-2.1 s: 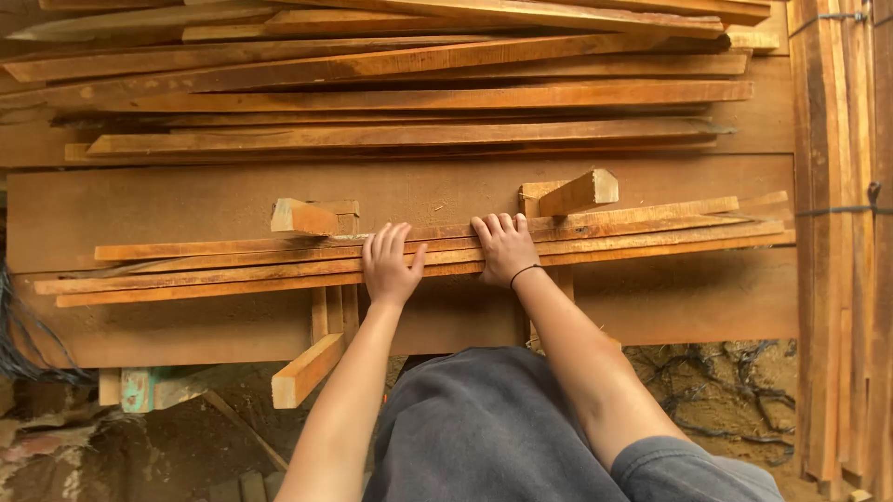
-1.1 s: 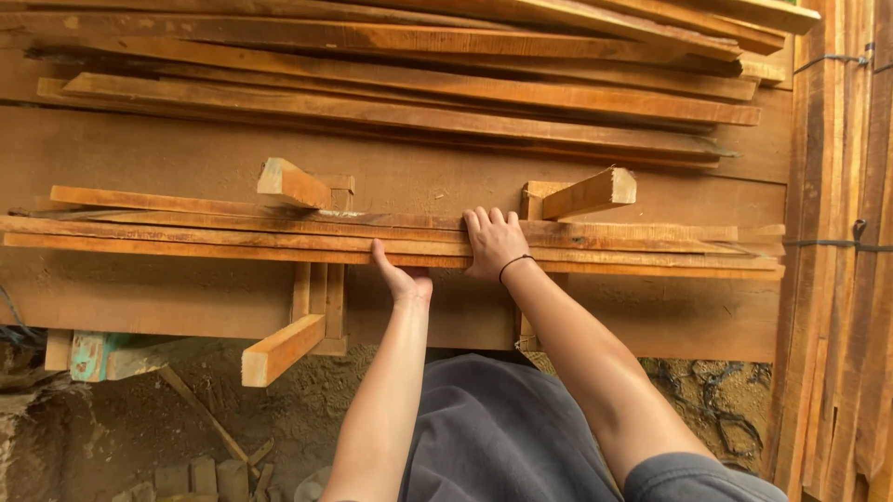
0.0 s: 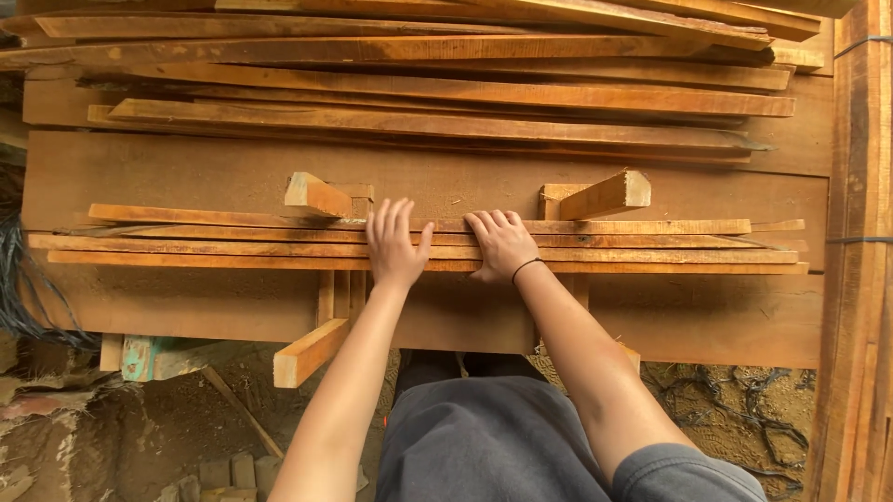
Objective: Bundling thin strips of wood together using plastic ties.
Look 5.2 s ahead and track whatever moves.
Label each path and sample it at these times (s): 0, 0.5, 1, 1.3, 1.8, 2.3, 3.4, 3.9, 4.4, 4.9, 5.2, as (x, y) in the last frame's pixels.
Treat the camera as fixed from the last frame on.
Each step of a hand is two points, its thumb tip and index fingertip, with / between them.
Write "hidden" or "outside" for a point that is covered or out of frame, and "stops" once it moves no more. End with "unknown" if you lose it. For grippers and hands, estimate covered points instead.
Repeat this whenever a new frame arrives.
bundle of thin wood strips: (440, 245) (442, 242) (435, 246) (439, 243) (416, 230) stops
dark plastic tie: hidden hidden hidden hidden hidden (78, 253) (317, 150) (319, 182) (352, 212) (357, 271) (334, 266)
left hand: (430, 222)/(414, 203) (433, 223)/(422, 216) (428, 225)/(414, 216) (431, 232)/(417, 222) (197, 271)/(203, 266) (131, 273)/(120, 269) (283, 254)/(294, 249) (293, 244)/(312, 227) (293, 250)/(306, 237) (340, 264)/(339, 267) (316, 267)/(328, 263)
right hand: (475, 277)/(469, 215) (476, 275)/(469, 210) (472, 275)/(463, 211) (476, 277)/(470, 210) (199, 274)/(193, 269) (54, 302)/(63, 290) (283, 151)/(293, 162) (296, 177)/(296, 182) (324, 192)/(331, 193) (333, 192)/(341, 192) (311, 218)/(310, 222)

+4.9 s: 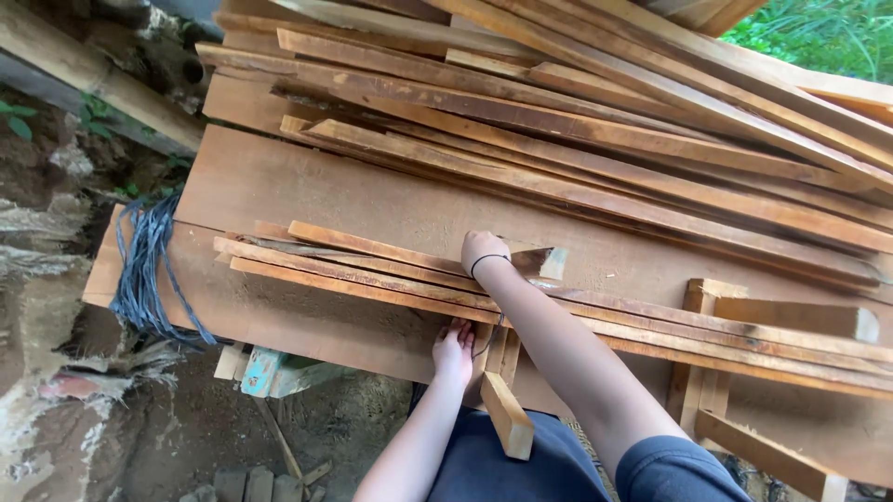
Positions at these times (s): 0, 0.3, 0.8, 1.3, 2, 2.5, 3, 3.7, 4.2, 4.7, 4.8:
dark plastic tie: (458, 323) (452, 320) (442, 287) (451, 267) (452, 281) (451, 282) (448, 285) (449, 282) (453, 283) (459, 284) (458, 296)
left hand: (458, 319)/(452, 321) (451, 325)/(461, 322) (446, 320)/(453, 328) (466, 250)/(469, 257) (446, 272)/(446, 270) (456, 273)/(454, 262) (451, 265)/(448, 262) (449, 263)/(450, 262) (461, 268)/(454, 287) (459, 294)/(464, 317) (461, 312)/(463, 333)
right hand: (473, 251)/(476, 250) (480, 285)/(468, 285) (454, 253)/(451, 258) (454, 264)/(452, 267) (461, 254)/(456, 262) (464, 254)/(458, 261) (461, 260)/(460, 256) (461, 273)/(463, 267) (467, 237)/(467, 261) (454, 227)/(452, 239) (467, 234)/(466, 243)

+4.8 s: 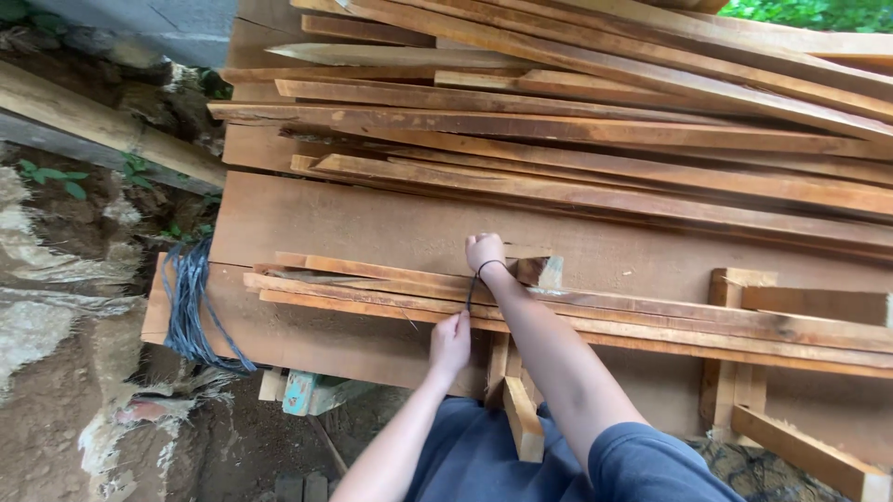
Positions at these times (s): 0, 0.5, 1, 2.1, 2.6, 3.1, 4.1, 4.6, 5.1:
dark plastic tie: (469, 297) (468, 301) (465, 298) (470, 290) (469, 286) (467, 286) (460, 276) stops
left hand: (466, 314)/(470, 334) (452, 315)/(450, 342) (440, 346)/(440, 368) (468, 299)/(465, 327) (467, 292)/(464, 318) (462, 297)/(471, 310) (449, 235)/(446, 235) (443, 261)/(447, 260) (460, 260)/(462, 264)
right hand: (471, 235)/(472, 244) (467, 232)/(467, 245) (464, 232)/(464, 250) (465, 232)/(468, 247) (465, 261)/(462, 270) (468, 248)/(460, 255) (453, 262)/(454, 269) (458, 255)/(457, 263) (464, 251)/(460, 259)

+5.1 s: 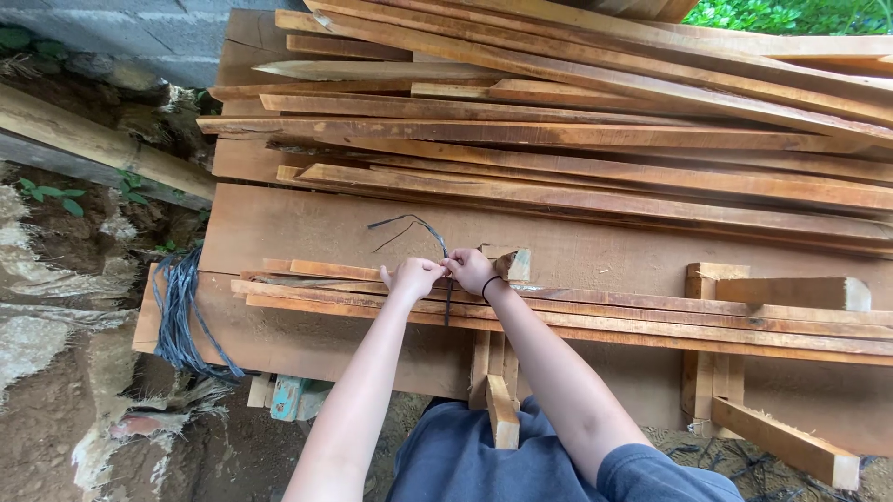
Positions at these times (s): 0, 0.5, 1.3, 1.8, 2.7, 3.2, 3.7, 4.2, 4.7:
dark plastic tie: hidden hidden hidden hidden (195, 319) (195, 319) (195, 319) (205, 306) (256, 307)
left hand: (442, 268)/(445, 272) (437, 265)/(437, 266) (443, 263)/(443, 263) (429, 256)/(428, 256) (366, 255)/(376, 262) (225, 335)/(223, 329) (184, 333)/(184, 319) (205, 327)/(203, 311) (240, 313)/(242, 311)
right hand: (448, 260)/(445, 267) (447, 268)/(442, 258) (450, 270)/(450, 260) (462, 296)/(455, 294) (422, 258)/(409, 251) (244, 329)/(240, 325) (223, 313)/(231, 301) (232, 317)/(239, 319) (327, 331)/(330, 333)

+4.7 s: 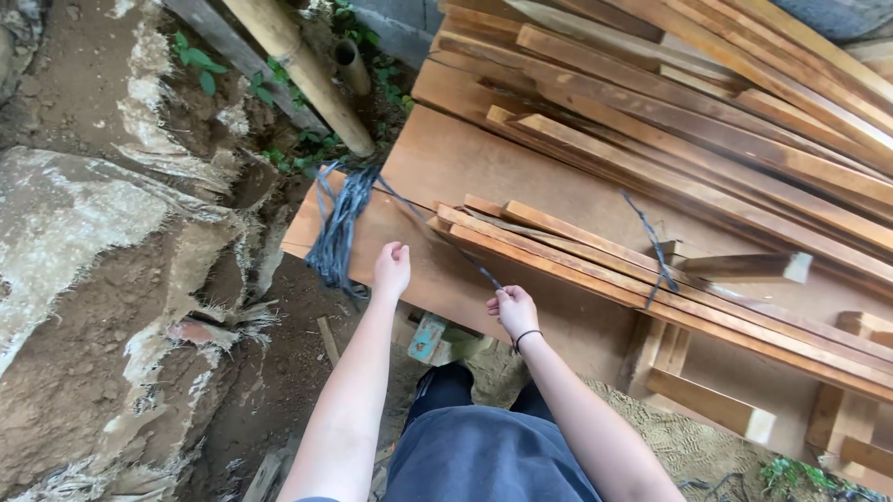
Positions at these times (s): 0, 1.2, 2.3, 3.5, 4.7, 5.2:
dark plastic tie: (453, 247) (741, 343) (736, 443) (780, 443) (867, 397) outside
left hand: (406, 247)/(400, 246) (730, 363)/(731, 357) (824, 343)/(799, 336) (834, 394)/(778, 376) (844, 361)/(839, 365) (877, 387)/(857, 388)
right hand: (501, 291)/(498, 294) (737, 333)/(721, 318) (746, 415)/(733, 403) (717, 423)/(707, 411) (819, 460)/(801, 463) outside

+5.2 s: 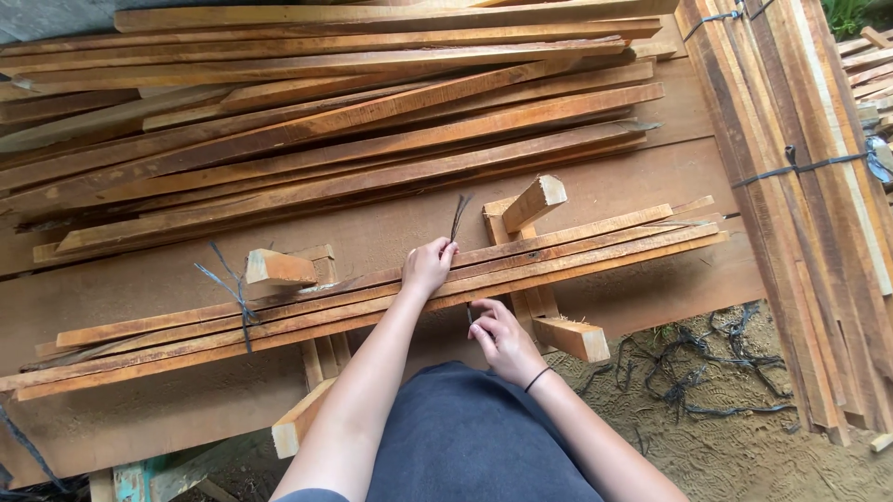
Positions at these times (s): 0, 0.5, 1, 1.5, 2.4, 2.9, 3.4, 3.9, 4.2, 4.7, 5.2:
dark plastic tie: (455, 240) (466, 258) (461, 260) (463, 250) (455, 245) (459, 249) (461, 252) (460, 251) (468, 249) (463, 272) (468, 261)
left hand: (453, 247)/(453, 254) (445, 231)/(454, 243) (454, 232)/(459, 240) (455, 246)/(451, 262) (454, 236)/(452, 253) (452, 251)/(456, 251) (451, 246)/(451, 244) (431, 220)/(450, 237) (440, 214)/(452, 235) (446, 223)/(447, 246) (463, 240)/(464, 255)
right hand: (475, 330)/(473, 341) (477, 185)/(450, 205) (467, 227)/(470, 232) (461, 247)/(461, 249) (458, 241)/(455, 247) (461, 242)/(467, 245) (469, 260)/(464, 260) (458, 258)/(457, 256) (465, 243)/(459, 245) (465, 279)/(468, 291) (473, 263)/(469, 277)

